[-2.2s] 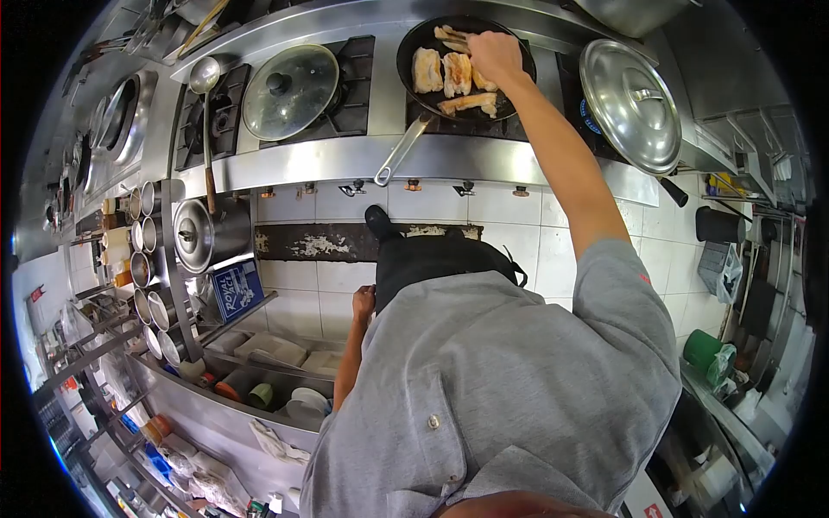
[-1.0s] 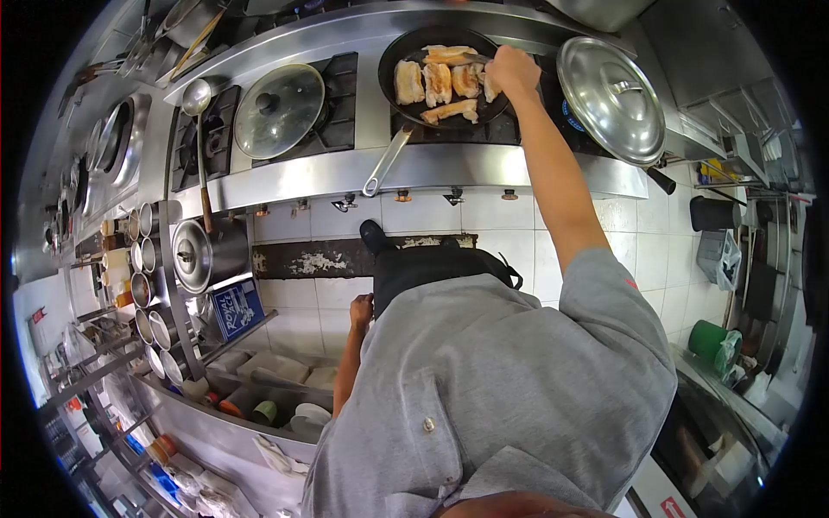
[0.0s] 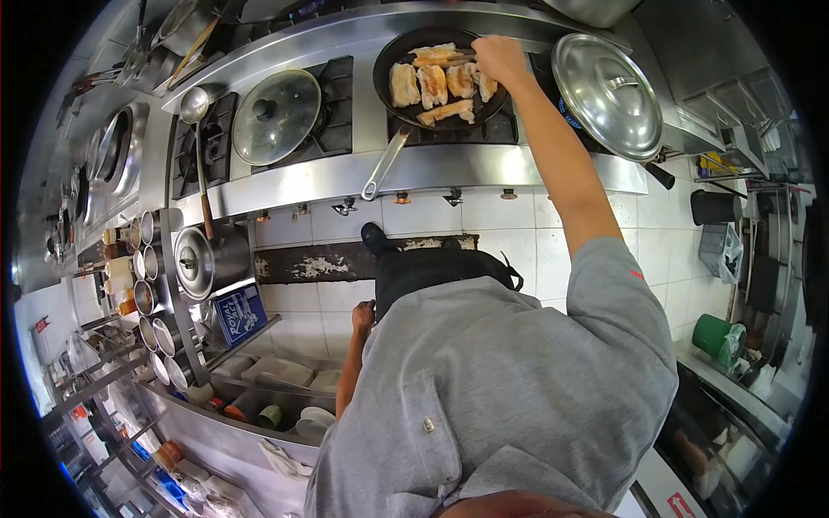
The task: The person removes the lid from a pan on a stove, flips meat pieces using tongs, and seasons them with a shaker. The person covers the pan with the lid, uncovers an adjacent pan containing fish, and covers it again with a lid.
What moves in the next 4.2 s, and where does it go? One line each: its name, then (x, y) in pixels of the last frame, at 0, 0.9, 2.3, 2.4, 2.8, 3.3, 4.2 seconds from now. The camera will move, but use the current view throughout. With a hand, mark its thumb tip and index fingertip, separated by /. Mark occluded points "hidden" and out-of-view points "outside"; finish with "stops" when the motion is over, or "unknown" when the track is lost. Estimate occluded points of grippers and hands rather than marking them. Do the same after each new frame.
metal tongs: (466, 54) (469, 46) (339, 161) (316, 176) (325, 173) (315, 173) (320, 180)
left hand: (373, 302)/(374, 306) (263, 194)/(265, 196) (253, 280)/(246, 279) (245, 296)/(243, 297) (167, 290)/(167, 290) (129, 268)/(130, 272) (109, 242)/(104, 247)
right hand: (482, 53)/(483, 50) (480, 60)/(489, 57) (352, 196)/(353, 171) (320, 212)/(325, 187) (312, 206)/(309, 186) (298, 196)/(295, 173) (247, 246)/(242, 226)

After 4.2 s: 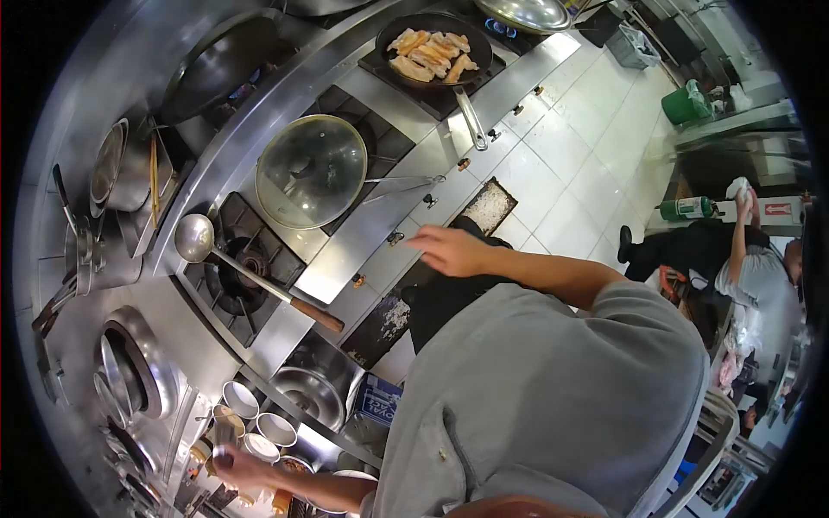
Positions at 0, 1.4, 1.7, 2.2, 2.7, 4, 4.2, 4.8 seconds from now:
metal seasoning shaker: (224, 456) (455, 8) (435, 15) (435, 26) (439, 0) (473, 42) (477, 30) (342, 243)
right hand: (432, 259)/(414, 244) (458, 1)/outside (440, 0)/outside (437, 14)/(435, 9) outside (478, 30)/(482, 25) (478, 23)/(483, 14) (345, 228)/(335, 248)

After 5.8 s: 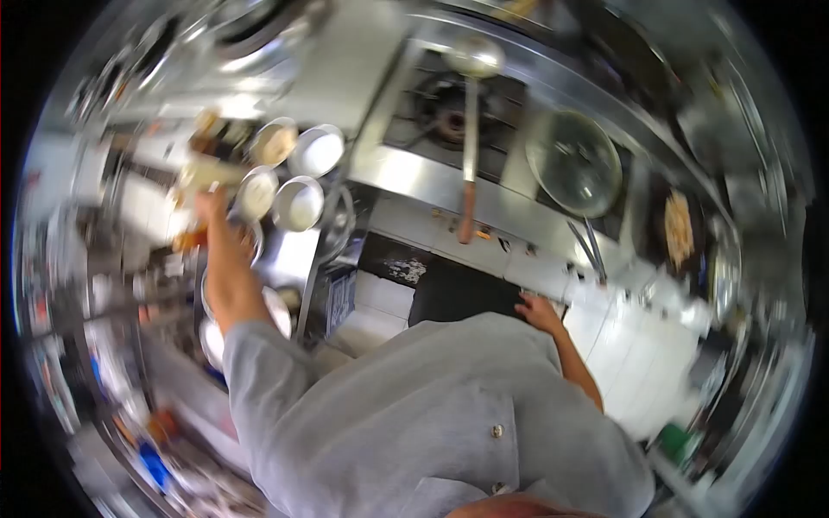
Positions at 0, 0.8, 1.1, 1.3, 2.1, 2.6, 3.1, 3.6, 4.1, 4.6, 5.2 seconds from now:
glass lid with black knob: (574, 162) (582, 161) (654, 165) (689, 206) (686, 232) stops
left hand: (224, 186)/(206, 189) (252, 224)/(229, 223) (290, 291)/(270, 297) (331, 302)/(316, 306) (412, 359)/(402, 355) (423, 354)/(425, 342) (567, 332)/(552, 320) (579, 351)/(570, 351) (660, 343)/(657, 342) (738, 278)/(739, 270) (738, 279)/(738, 271)
right hand: (518, 306)/(521, 295) (595, 157)/(597, 141) (675, 173)/(680, 162) (707, 209)/(711, 202) (701, 229)/(705, 222) (667, 320)/(669, 319) (549, 413)/(548, 408) (582, 419)/(582, 416) (602, 414)/(599, 411) (638, 415)/(637, 412) (650, 393)/(649, 390)

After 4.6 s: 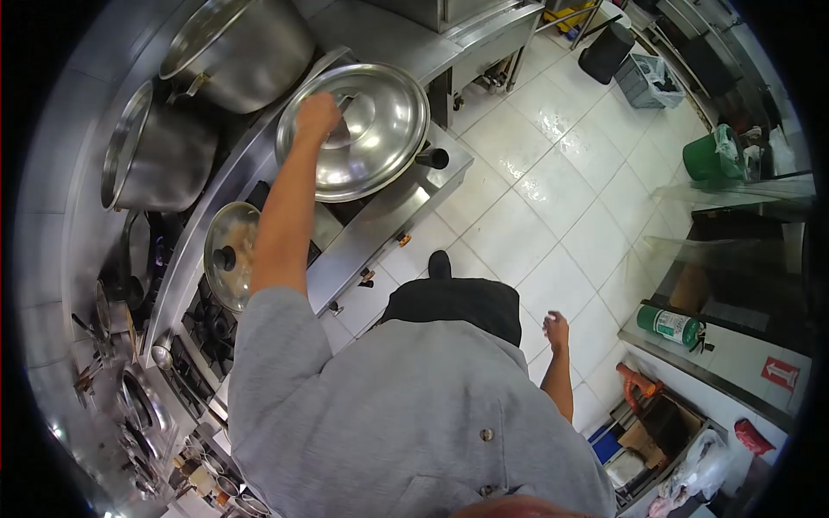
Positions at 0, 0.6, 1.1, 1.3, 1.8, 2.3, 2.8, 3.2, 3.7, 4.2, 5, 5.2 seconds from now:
large steel lid: (354, 129) (354, 130) (327, 127) (299, 131) (274, 253) (381, 414) (401, 424) (403, 418) (403, 397) (405, 385) (400, 381) (400, 376)
left hand: (336, 109)/(326, 105) (338, 109)/(328, 108) (305, 105)/(296, 103) (268, 115)/(259, 113) (248, 263)/(235, 262) (371, 438)/(367, 444) (399, 445)/(397, 448) (402, 436)/(398, 441) (401, 414)/(396, 417) (402, 403)/(396, 406) (399, 397)/(395, 405) (398, 391)/(392, 397)
right hand: (547, 320)/(548, 313) (551, 264)/(550, 259) (566, 273)/(564, 272) (550, 259)/(550, 254) (443, 167)/(437, 143) (442, 151)/(447, 138) (437, 156)/(441, 140) (437, 165)/(443, 150) (447, 154)/(449, 139) (453, 159)/(454, 145) (444, 142)/(446, 127) (445, 137)/(443, 121)

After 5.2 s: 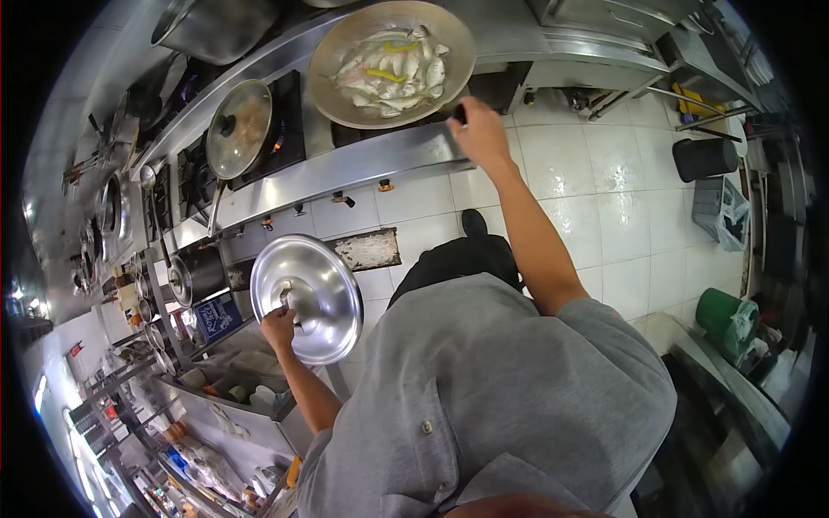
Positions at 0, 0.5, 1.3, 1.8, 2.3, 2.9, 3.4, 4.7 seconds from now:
large steel lid: (306, 299) (308, 292) (296, 261) (315, 173) (367, 70) (404, 53) (392, 53) hidden
left hand: (290, 311)/(285, 312) (291, 304)/(285, 307) (273, 277)/(266, 279) (278, 181)/(267, 179) (340, 52)/(328, 52) (386, 35)/(379, 32) (375, 40)/(366, 38) (463, 400)/(472, 386)
right hand: (447, 123)/(457, 107) (447, 122)/(459, 100) (535, 245)/(543, 237) (528, 251)/(534, 245) (540, 251)/(545, 245) (549, 255)/(553, 250) (555, 234)/(558, 227) (402, 352)/(397, 349)

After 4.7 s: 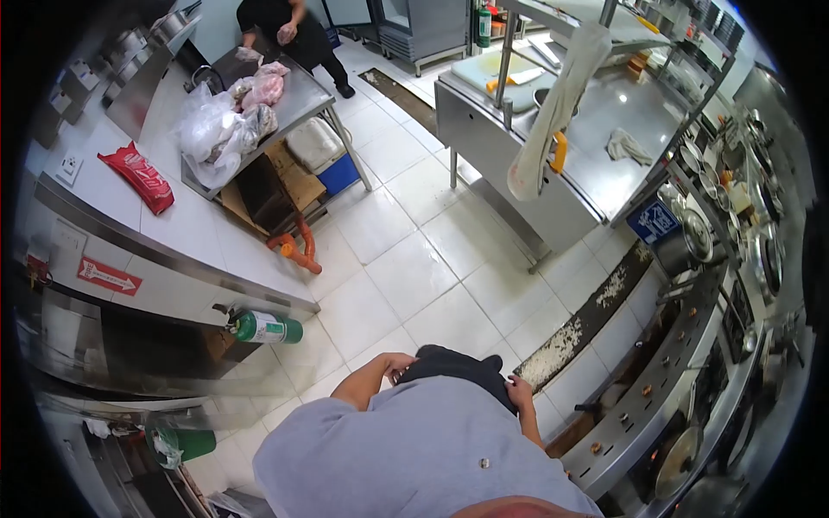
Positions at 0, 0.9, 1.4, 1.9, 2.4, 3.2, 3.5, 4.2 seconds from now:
left hand: (421, 361)/(419, 374) (397, 324)/(396, 321) (339, 239)/(336, 237) (371, 181)/(371, 184) (375, 136)/(374, 141) (427, 64)/(426, 68) (433, 56)/(432, 59) (456, 39)/(456, 41)
right hand: (507, 383)/(510, 375) (519, 261)/(521, 260) (453, 205)/(455, 206) (461, 157)/(461, 162) (454, 134)/(456, 140) (431, 99)/(432, 106) (456, 90)/(456, 96) (475, 61)/(477, 66)

